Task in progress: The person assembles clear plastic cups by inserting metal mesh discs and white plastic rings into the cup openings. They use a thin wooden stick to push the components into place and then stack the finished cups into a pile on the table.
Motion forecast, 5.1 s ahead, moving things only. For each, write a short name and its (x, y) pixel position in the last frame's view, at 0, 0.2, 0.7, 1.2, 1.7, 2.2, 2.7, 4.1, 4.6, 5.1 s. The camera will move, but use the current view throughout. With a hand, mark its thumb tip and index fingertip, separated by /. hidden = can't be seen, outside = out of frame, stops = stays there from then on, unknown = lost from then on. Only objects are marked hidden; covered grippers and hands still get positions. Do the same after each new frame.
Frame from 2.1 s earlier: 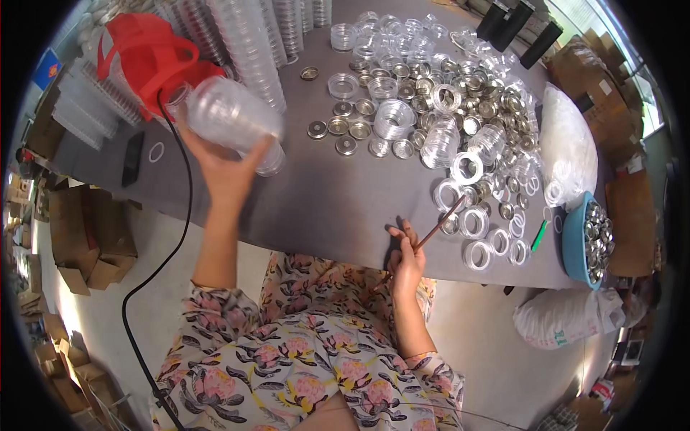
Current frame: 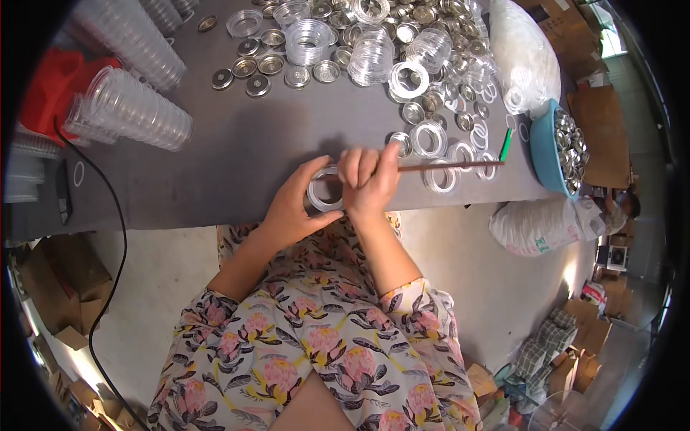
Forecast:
thin wooden stick: (415, 169) (421, 157) (479, 214) (496, 241) (451, 205) (456, 207) (461, 190) (454, 181) (443, 192) (459, 173)
clear plastic cup with white ring: (327, 189) (329, 188) (312, 148) (308, 143) stops
clear plastic cup with white ring: (439, 175) (439, 175) (439, 175) (389, 180) (362, 183) (358, 181) (360, 185) (360, 179) stops
left hand: (338, 216)/(326, 160) (338, 216)/(325, 160) (355, 181)/(365, 147) (378, 206)/(390, 194) (351, 210)/(357, 200) (351, 214)/(335, 166) (366, 207)/(354, 159) (357, 206)/(354, 190) (365, 208)/(361, 154) (369, 203)/(357, 146)
right hand: (402, 142)/(373, 183) (387, 133)/(377, 186) (500, 196)/(457, 212) (518, 224)/(479, 240) (462, 179)/(430, 213) (462, 183)/(423, 216) (446, 158)/(415, 190) (457, 152)/(431, 195) (439, 164)/(407, 204) (430, 142)/(415, 189)

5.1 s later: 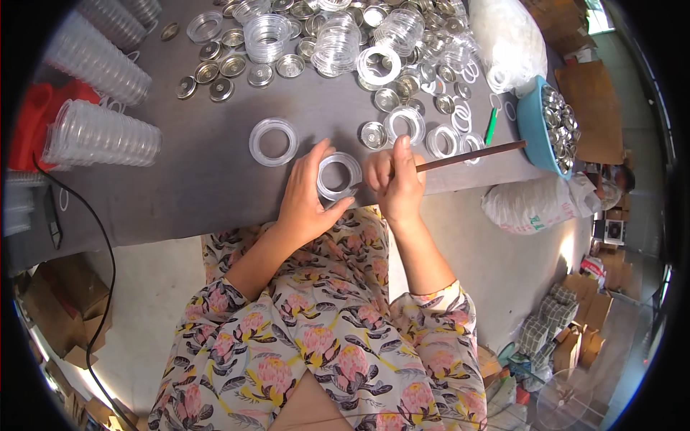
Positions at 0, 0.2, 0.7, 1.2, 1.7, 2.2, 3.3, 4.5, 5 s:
thin wooden stick: (437, 164) (423, 149) (474, 217) (397, 131) (386, 181) (430, 187) (429, 167) (446, 158) (472, 211)
clear plastic cup with white ring: (337, 176) (338, 180) (325, 174) (274, 138) (274, 138) (274, 138) (274, 138) hidden hidden
clear plastic cup with white ring: (405, 126) (405, 126) (405, 126) (405, 125) (355, 173) (344, 189) (342, 184) (276, 133) (272, 132)
clear plastic cup with white ring: (442, 142) (442, 142) (442, 142) (442, 142) (442, 142) (442, 142) (442, 142) (444, 142) (359, 169)
left hand: (346, 199)/(327, 142) (346, 200)/(327, 145) (333, 195)/(314, 142) (299, 179)/(283, 139) (353, 204)/(351, 164) (347, 215)/(341, 174) (347, 208)/(332, 162) (284, 156)/(258, 108) (358, 204)/(360, 183)
right hand: (403, 132)/(390, 184) (392, 119)/(371, 167) (476, 171)/(429, 212) (401, 142)/(402, 134) (385, 173)/(372, 185) (431, 162)/(406, 206) (398, 143)/(388, 190) (438, 152)/(443, 147) (443, 182)/(424, 203)

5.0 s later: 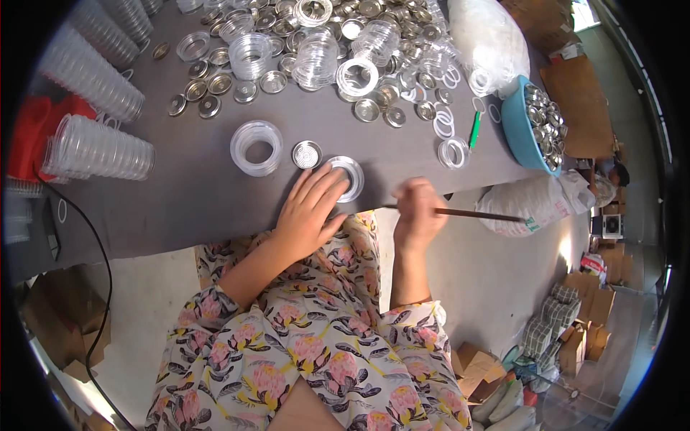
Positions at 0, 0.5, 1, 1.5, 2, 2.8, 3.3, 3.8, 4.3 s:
thin wooden stick: (453, 212) (413, 195) (416, 186) (468, 201) (436, 158) (430, 193) (451, 195) (430, 177) (437, 186)
clear plastic cup with white ring: (342, 179) (335, 198) (336, 197) (295, 176) (255, 145) stops
clear plastic cup with white ring: (454, 153) (454, 153) (454, 153) (454, 153) (444, 153) (356, 188) stops
left hand: (342, 213)/(342, 193) (340, 221)/(328, 173) (340, 220)/(326, 171) (302, 203)/(278, 149) (270, 182)/(238, 141) (358, 213)/(350, 161) (357, 210)/(350, 182) (359, 210)/(344, 177) (355, 208)/(340, 189)
right hand: (421, 185)/(405, 208) (410, 171)/(382, 210) (398, 160)/(375, 201) (471, 171)/(440, 192) (433, 167)/(437, 158) (429, 165)/(401, 199) (445, 170)/(418, 209) (427, 154)/(398, 182) (419, 159)/(396, 202)

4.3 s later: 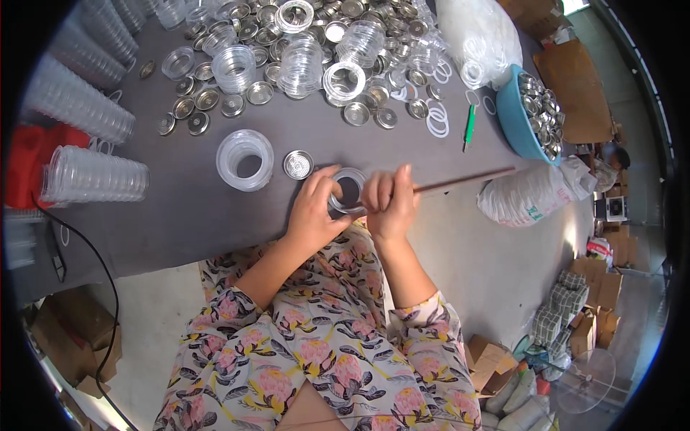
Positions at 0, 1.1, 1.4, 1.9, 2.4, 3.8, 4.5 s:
thin wooden stick: (431, 187) (426, 175) (430, 193) (428, 184) (426, 159) (257, 181) (351, 136)
clear plastic cup with white ring: (347, 191) (347, 188) (346, 189) (346, 189) (346, 188) (194, 166) (213, 166)
left hand: (351, 213)/(335, 195) (354, 211)/(334, 186) (352, 210)/(333, 183) (352, 211)/(334, 176) (354, 211)/(335, 170) (217, 180)/(175, 141) (197, 125)/(200, 114)
right hand: (412, 161)/(391, 206) (418, 155)/(395, 190) (428, 169)/(400, 211) (392, 158)/(384, 201) (401, 138)/(391, 185) (241, 178)/(236, 177) (362, 144)/(366, 127)

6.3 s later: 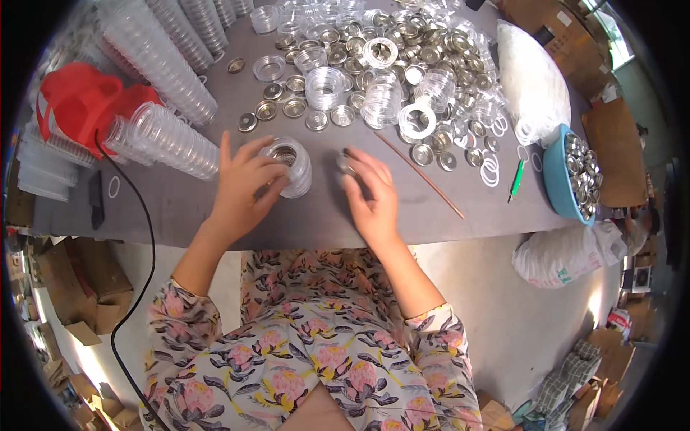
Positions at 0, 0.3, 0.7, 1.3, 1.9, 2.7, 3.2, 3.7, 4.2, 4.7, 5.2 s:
clear plastic cup with white ring: hidden hidden hidden hidden hidden hidden (297, 177) (297, 177) (299, 178) (304, 163) (241, 184)
clear plastic cup with white ring: (300, 172) (300, 172) (300, 172) (300, 172) (300, 172) (283, 166) (269, 162) hidden hidden hidden hidden
clear plastic cup with white ring: (286, 164) (243, 169) (249, 186) (237, 190) (247, 190) (292, 169) (247, 188) (243, 188) (245, 190) (245, 190) hidden
metal mesh disc: (346, 166) (285, 169) (284, 170) (282, 169) (286, 167) (269, 164) (260, 163) hidden hidden hidden hidden
metal mesh disc: (284, 158) (242, 169) (248, 185) (237, 191) (245, 187) (292, 168) (245, 189) (241, 187) (242, 189) (242, 189) hidden
metal mesh disc: (316, 121) (316, 121) (316, 121) (316, 121) (316, 121) (331, 150) (297, 170) (298, 176) (299, 176) (306, 158) (242, 184)
metal mesh disc: (247, 122) (247, 122) (247, 122) (247, 122) (247, 122) (247, 122) (247, 122) (247, 122) (248, 119) (233, 176) (212, 175)
left hand: (277, 178)/(277, 170) (239, 184)/(239, 177) (258, 201)/(256, 192) (216, 189)/(230, 178) (256, 185)/(251, 177) (283, 194)/(292, 179) (248, 178)/(248, 168) (248, 205)/(250, 195) (254, 127)/(253, 108) (242, 176)/(236, 163) (226, 196)/(224, 181)
right hand: (345, 178)/(347, 162) (291, 182)/(286, 169) (295, 190)/(293, 179) (292, 191)/(287, 176) (299, 186)/(299, 170) (326, 159)/(335, 138) (315, 180)/(303, 165) (307, 198)/(311, 193) (306, 199)/(301, 188) (306, 186)/(304, 174) (259, 193)/(249, 188)

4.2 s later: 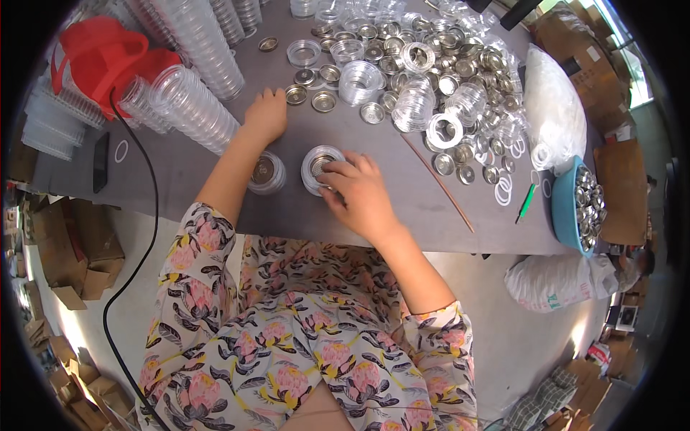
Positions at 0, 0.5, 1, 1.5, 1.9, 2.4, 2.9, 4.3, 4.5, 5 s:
clear plastic cup with white ring: hidden hidden hidden hidden hidden (327, 184) (331, 185) (334, 186) (335, 186) (332, 169)
clear plastic cup with white ring: hidden (324, 174) (324, 174) (324, 174) (324, 172) (254, 158) (260, 161) stops
clear plastic cup with white ring: (323, 169) (332, 155) (263, 167) (260, 166) (260, 166) hidden hidden hidden hidden hidden
metal mesh disc: (322, 167) (334, 150) (263, 167) (260, 165) (260, 165) hidden hidden hidden hidden hidden
metal mesh disc: (274, 101) (256, 157) (235, 153) (321, 169) (322, 172) (251, 155) (259, 159) stops
metal mesh disc: (372, 113) (372, 113) (372, 113) (372, 113) (374, 113) (332, 162) (333, 184) (333, 185) (334, 186) (332, 165)
left hand: (279, 110)/(281, 90) (265, 159)/(261, 144) (246, 176)/(247, 161) (319, 195)/(330, 174) (318, 196)/(322, 185) (249, 180)/(253, 167) (254, 180)/(260, 168) (261, 206)/(260, 182) (265, 204)/(249, 175) (276, 201)/(235, 165)
right hand: (326, 192)/(323, 179) (330, 179)/(330, 166) (280, 178)/(271, 171) (359, 147)/(350, 139) (368, 137)/(366, 125) (343, 180)/(339, 172) (336, 207)/(332, 192) (335, 208)/(334, 191) (333, 208)/(331, 188) (332, 187)/(329, 174)

